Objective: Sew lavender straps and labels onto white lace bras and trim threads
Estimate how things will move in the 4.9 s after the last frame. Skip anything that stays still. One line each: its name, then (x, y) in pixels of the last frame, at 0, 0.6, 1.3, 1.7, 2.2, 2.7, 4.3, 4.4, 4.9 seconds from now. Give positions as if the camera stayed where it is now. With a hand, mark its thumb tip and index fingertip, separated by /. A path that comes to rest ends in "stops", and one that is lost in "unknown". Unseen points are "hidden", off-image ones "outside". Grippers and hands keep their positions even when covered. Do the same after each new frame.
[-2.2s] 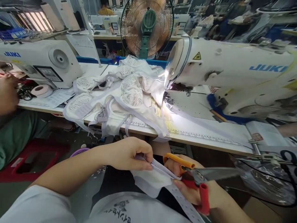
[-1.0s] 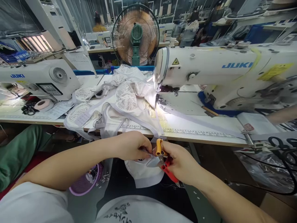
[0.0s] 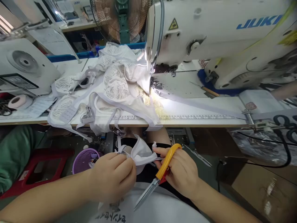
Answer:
red and orange scissors: (160, 175) (163, 163) (170, 163) (173, 153) (180, 165) (197, 174) hidden (208, 158) (182, 136)
white lace bra: (139, 155) (140, 160) (148, 166) (150, 163) (150, 163) (154, 162) (130, 154) stops
white lace bra: (118, 93) (118, 93) (118, 93) (118, 93) (118, 93) (118, 93) (115, 96) (116, 92) (113, 111)
left hand: (131, 171)/(135, 170) (127, 159)/(131, 160) (146, 161)/(147, 164) (143, 162)/(146, 166) (147, 162)/(149, 165) (143, 170)/(145, 143) (140, 122)/(141, 122) (145, 114)/(148, 110) (116, 131)/(122, 134)
right hand: (159, 162)/(159, 166) (163, 160)/(159, 159) (163, 163)/(164, 162) (167, 162)/(163, 157) (165, 170)/(164, 163) (176, 177)/(183, 171) unknown

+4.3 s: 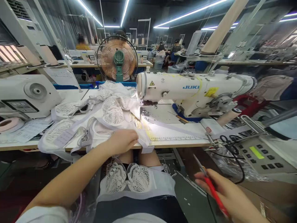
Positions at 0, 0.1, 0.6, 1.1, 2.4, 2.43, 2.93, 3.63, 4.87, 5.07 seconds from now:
red and orange scissors: hidden (191, 173) (169, 153) (140, 141) (131, 137) (131, 136) (146, 157) (156, 181) (156, 174) (156, 173)
white lace bra: (114, 121) (115, 117) (111, 134) (107, 141) (104, 140) (103, 140) (112, 144) (105, 152) (104, 173) (108, 176)
left hand: (136, 143)/(136, 143) (140, 136)/(141, 133) (114, 153)/(119, 155) (103, 157)/(105, 163) (97, 154)/(94, 159) (97, 154)/(95, 159) (116, 171)/(126, 150) (78, 148)/(82, 142) (86, 176)/(82, 173) (89, 174)/(82, 178)

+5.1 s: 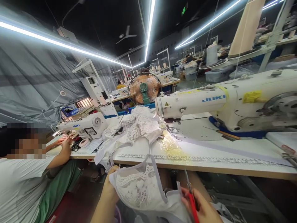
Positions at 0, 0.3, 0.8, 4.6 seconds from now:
red and orange scissors: (191, 198) (209, 189) (209, 169) (179, 187)
white lace bra: (140, 189) (161, 195) (167, 188) (131, 177)
left hand: (123, 172)/(120, 175) (147, 179)/(141, 182) (154, 174)/(150, 176) unknown
right hand: (181, 196)/(183, 195) (193, 187)/(196, 188) (191, 169)/(197, 168) (170, 195)/(176, 190)

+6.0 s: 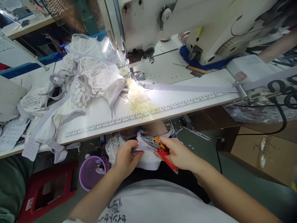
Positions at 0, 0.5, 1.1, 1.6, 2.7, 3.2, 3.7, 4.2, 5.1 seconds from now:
red and orange scissors: (162, 152) (164, 156) (159, 153) (159, 154) (160, 155) (158, 156) (162, 155) (173, 173) (170, 154)
white lace bra: (146, 155) (146, 158) (147, 159) (144, 156) (144, 158) (148, 161) (144, 156) (142, 158) (145, 156)
left hand: (140, 151)/(139, 146) (144, 150)/(141, 153) (147, 152)/(145, 155) (144, 150)/(143, 158) (131, 149)/(131, 155) (145, 161)/(148, 153) (146, 156)/(142, 156) (146, 151)/(142, 153) (147, 151)/(142, 153)
right hand: (158, 154)/(160, 150) (159, 157)/(159, 156) (155, 152)/(158, 152) (151, 155)/(152, 152) (153, 157)/(157, 155) (153, 159)/(158, 157) (158, 158)/(160, 152) (166, 177)/(174, 173) (158, 163)/(165, 158)

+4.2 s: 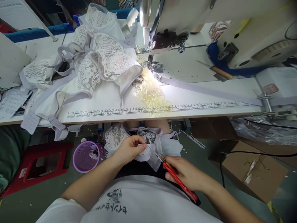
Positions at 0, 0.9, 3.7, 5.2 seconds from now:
red and orange scissors: (172, 172) (173, 154) (145, 142) (136, 199)
white lace bra: (146, 152) (150, 151) (109, 158) (109, 158)
white lace bra: (88, 76) (88, 76) hidden (81, 213)
right hand: (164, 174)/(173, 172) (160, 159)/(166, 156) (129, 152)/(127, 127) (154, 201)/(142, 203)

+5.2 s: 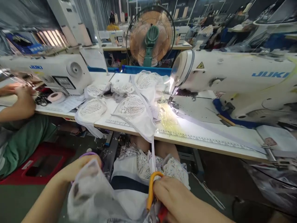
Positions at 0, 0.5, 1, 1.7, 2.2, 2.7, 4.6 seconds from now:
red and orange scissors: (154, 201) (155, 182) (192, 170) (183, 170) (184, 170) (181, 166) (204, 169)
white lace bra: (104, 198) (147, 186) (159, 188) (161, 188) (160, 188) (157, 187) (149, 163)
left hand: (102, 165)/(99, 169) (155, 206)/(161, 190) (148, 197)/(163, 194) (150, 199)/(164, 196) (149, 199)/(163, 198) (149, 197)/(159, 202) (143, 152)/(140, 148)
right hand: (172, 208)/(160, 205) (165, 183)/(160, 181) (185, 176)/(194, 172) (178, 179)/(185, 170) (177, 176)/(186, 170) (178, 177)/(185, 168) (182, 163)/(187, 161)

